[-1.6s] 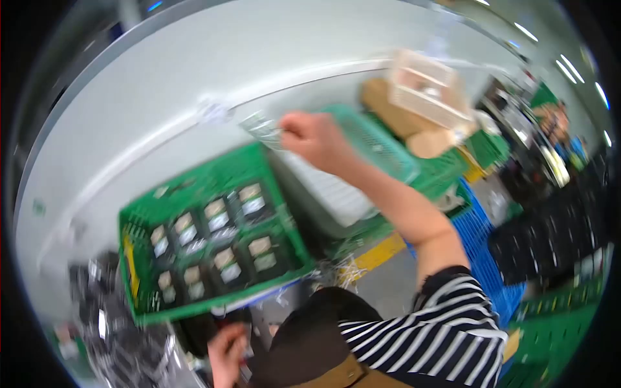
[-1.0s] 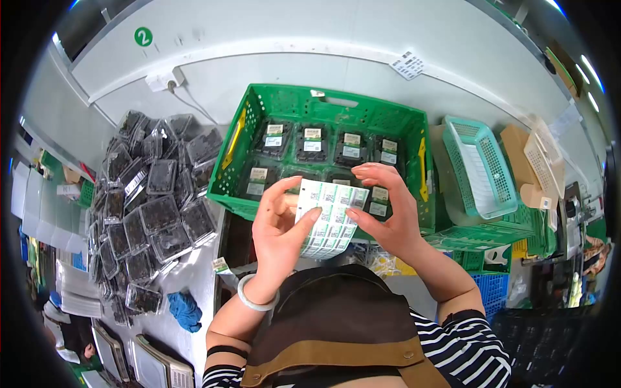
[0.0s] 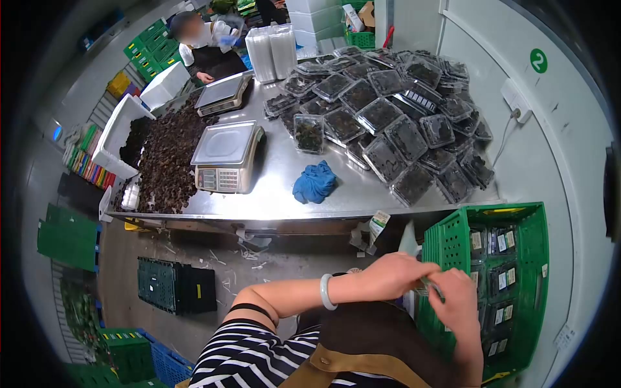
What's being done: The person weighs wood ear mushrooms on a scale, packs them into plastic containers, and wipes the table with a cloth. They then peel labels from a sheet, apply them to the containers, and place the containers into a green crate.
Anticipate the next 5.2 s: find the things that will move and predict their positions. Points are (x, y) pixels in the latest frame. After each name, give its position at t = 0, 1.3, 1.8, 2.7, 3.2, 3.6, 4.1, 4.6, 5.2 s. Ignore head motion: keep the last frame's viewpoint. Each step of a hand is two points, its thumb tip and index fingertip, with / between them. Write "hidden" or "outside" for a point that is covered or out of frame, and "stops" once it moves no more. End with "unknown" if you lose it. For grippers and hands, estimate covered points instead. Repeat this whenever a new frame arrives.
sheet of small green and white stickers: (412, 254) (484, 279) (489, 259) (496, 236) (497, 246) (500, 262) (499, 266) (498, 267) (492, 271)
left hand: (416, 289)/(432, 270) (480, 275)/(482, 270) (484, 255)/(504, 242) (492, 231)/(503, 218) (504, 239)/(505, 237) (501, 249)/(499, 245) (499, 257)/(500, 255) (502, 258)/(504, 254) (493, 264)/(492, 262)
right hand: (435, 288)/(433, 276) (492, 272)/(499, 271) (510, 252)/(517, 250) (509, 242)/(511, 250) (500, 247)/(503, 247) (504, 266)/(509, 265) (504, 272)/(509, 268) (502, 275)/(503, 273) (499, 273)/(508, 266)

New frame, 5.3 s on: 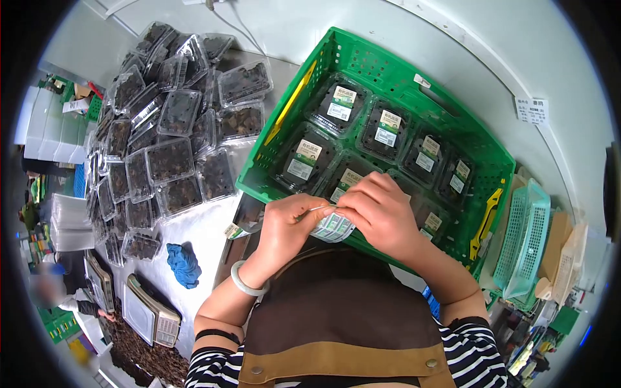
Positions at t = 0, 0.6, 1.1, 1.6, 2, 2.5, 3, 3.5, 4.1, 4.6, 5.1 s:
sheet of small green and white stickers: (333, 226) (333, 210) (335, 203) (346, 208) (356, 219) (360, 223) (354, 219) (345, 213) (343, 217) (316, 239) (316, 252)
left hand: (329, 209)/(327, 206) (320, 189)/(323, 190) (324, 179)/(326, 180) (340, 179)/(335, 182) (345, 193)/(339, 195) (350, 198)/(345, 202) (345, 190)/(339, 194) (333, 187)/(329, 194) (317, 182)/(322, 188) (300, 229)/(300, 229) (317, 250)/(316, 239)
right hand: (343, 215)/(344, 202) (393, 123)/(395, 120) (434, 148)/(440, 146) (369, 200)/(373, 188) (380, 209)/(387, 203) (380, 215)/(387, 206) (420, 193)/(423, 191) (466, 174)/(467, 175) (350, 208)/(360, 190) (328, 232)/(344, 234) (312, 251)/(320, 230)

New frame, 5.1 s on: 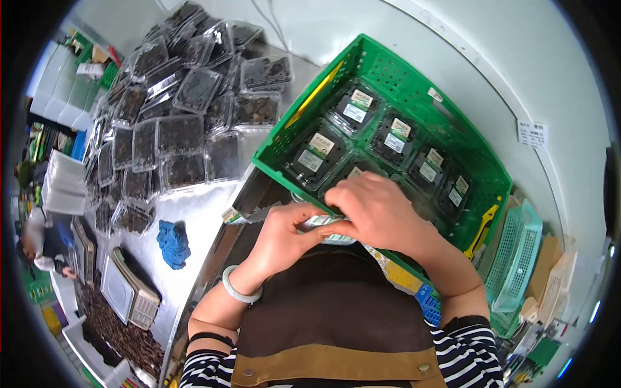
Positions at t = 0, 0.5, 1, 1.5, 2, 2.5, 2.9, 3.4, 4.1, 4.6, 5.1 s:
sheet of small green and white stickers: (328, 229) (366, 235) (379, 265) (356, 229) (311, 204) (282, 196) (254, 197) (246, 200) (288, 216) (229, 246) (161, 242)
left hand: (328, 229)/(328, 218) (344, 225)/(334, 226) (371, 242)/(388, 219) (340, 214)/(352, 209) (287, 191)/(292, 186) (254, 190)/(256, 180) (229, 191)/(231, 184) (234, 215)/(233, 203) (285, 224)/(286, 211) (210, 249)/(204, 244) (143, 263)/(142, 263)
right hand: (327, 225)/(338, 204) (407, 208)/(412, 208) (399, 242)/(412, 240) (442, 228)/(444, 232) (433, 225)/(438, 225) (401, 203)/(406, 199) (398, 181)/(401, 186) (366, 175)/(372, 161) (311, 226)/(304, 213) (321, 145)/(326, 144) (314, 129)/(317, 129)

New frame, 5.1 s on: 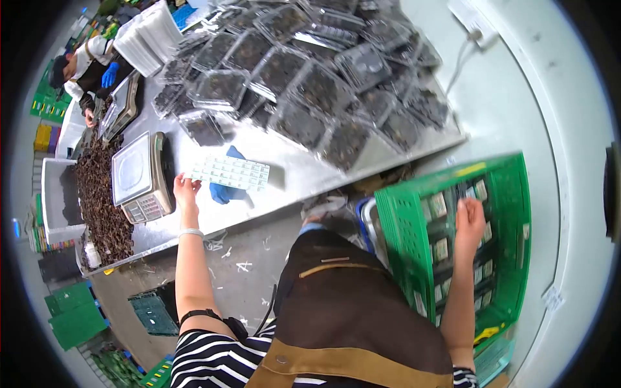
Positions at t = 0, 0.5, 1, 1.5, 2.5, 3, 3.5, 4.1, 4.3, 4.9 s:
sheet of small green and white stickers: (229, 172) (187, 162) (181, 175) stops
blue cloth: (225, 189) (225, 189) (245, 163) (253, 171) stops
clear container of mushrooms: (219, 90) (219, 90) (219, 90) (218, 81) (227, 85) (212, 85) (207, 67) (518, 187) (526, 206) (525, 260)
clear container of mushrooms: (320, 89) (320, 89) (320, 89) (328, 80) (298, 90) (312, 106) (315, 109) (449, 268) (453, 248) (462, 249)
clear container of mushrooms: hidden hidden hidden hidden hidden (256, 112) (257, 106) (456, 227) (473, 219) (467, 267)
clear container of mushrooms: hidden hidden hidden hidden (272, 50) (269, 75) (380, 128) (510, 233) (507, 236) (498, 242)
left hand: (188, 174)/(186, 173) (161, 174)/(158, 173) (233, 187)/(234, 187) (218, 87)/(214, 92) (229, 96)/(228, 92) (211, 103)/(212, 104) (205, 90)/(207, 92) (500, 181)/(499, 186) (518, 209)/(515, 208) (522, 268)/(518, 258)
right hand: (462, 203)/(461, 203) (317, 158)/(320, 153) (318, 81)/(321, 61) (319, 64)/(334, 66) (282, 64)/(290, 59) (290, 63)/(291, 66) (296, 51)/(295, 50) (511, 277)/(507, 259) (502, 267)/(496, 256) (526, 298)/(521, 283)

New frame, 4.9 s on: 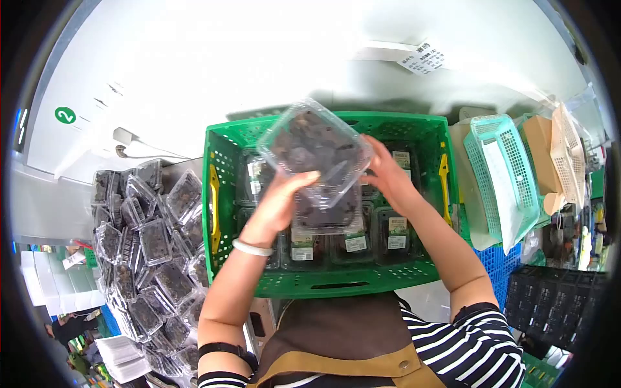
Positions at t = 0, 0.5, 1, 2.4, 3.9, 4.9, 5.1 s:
clear container of mushrooms: (313, 152) (375, 189) (357, 193) (360, 168) hidden hidden hidden
clear container of mushrooms: (351, 157) (358, 146) stops
clear container of mushrooms: (327, 211) (266, 197) (252, 201) hidden hidden hidden hidden
clear container of mushrooms: (297, 176) (311, 173) (299, 175) (299, 151) stops
clear container of mushrooms: (211, 281) (211, 281) (211, 281) (211, 281) (211, 281) (191, 287) (182, 280)
left hand: (313, 173)/(314, 159) (377, 191)/(356, 160) (292, 229)/(294, 187) (176, 308)/(173, 306) (186, 329)/(184, 328) stops
right hand: (371, 157)/(364, 140) (397, 184)/(401, 175) (371, 204)/(379, 190) (379, 204)/(374, 170) (177, 291)/(179, 286) (180, 290)/(183, 283) (176, 287)/(179, 273)

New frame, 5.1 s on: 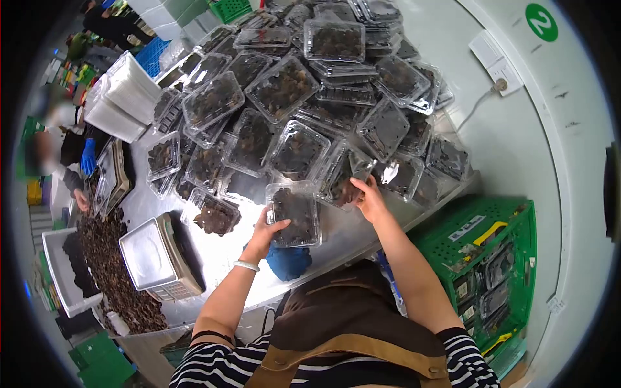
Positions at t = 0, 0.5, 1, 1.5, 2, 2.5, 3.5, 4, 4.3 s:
clear container of mushrooms: (293, 215) (274, 218) (283, 222) (498, 303) (495, 305) (482, 327) hidden hidden hidden
clear container of mushrooms: (344, 175) (357, 222) (347, 231) (483, 326) (474, 343) (474, 354) hidden hidden hidden
clear container of mushrooms: hidden hidden (304, 227) (475, 304) (464, 302) (464, 302) hidden hidden hidden
clear container of mushrooms: hidden (332, 223) (333, 226) (489, 314) (468, 324) (468, 324) hidden hidden hidden
long white label strip: (338, 245) (338, 245) (338, 245) (338, 245) (338, 245) (338, 245) (338, 245) (321, 251) (337, 298)
left hand: (288, 222)/(277, 205) (269, 225)/(260, 210) (273, 238)/(265, 212) (498, 321)/(496, 272) (489, 309)/(493, 290) (483, 316)/(492, 295) (335, 341)/(329, 329) (331, 339)/(323, 328) (339, 334)/(325, 325)
right hand: (352, 182)/(359, 173) (358, 225)/(366, 200) (360, 245)/(367, 214) (505, 343)/(502, 323) (484, 351)/(484, 343) (480, 356)/(499, 348) (331, 278)/(330, 272) (317, 267)/(315, 262) (347, 314)/(343, 311)

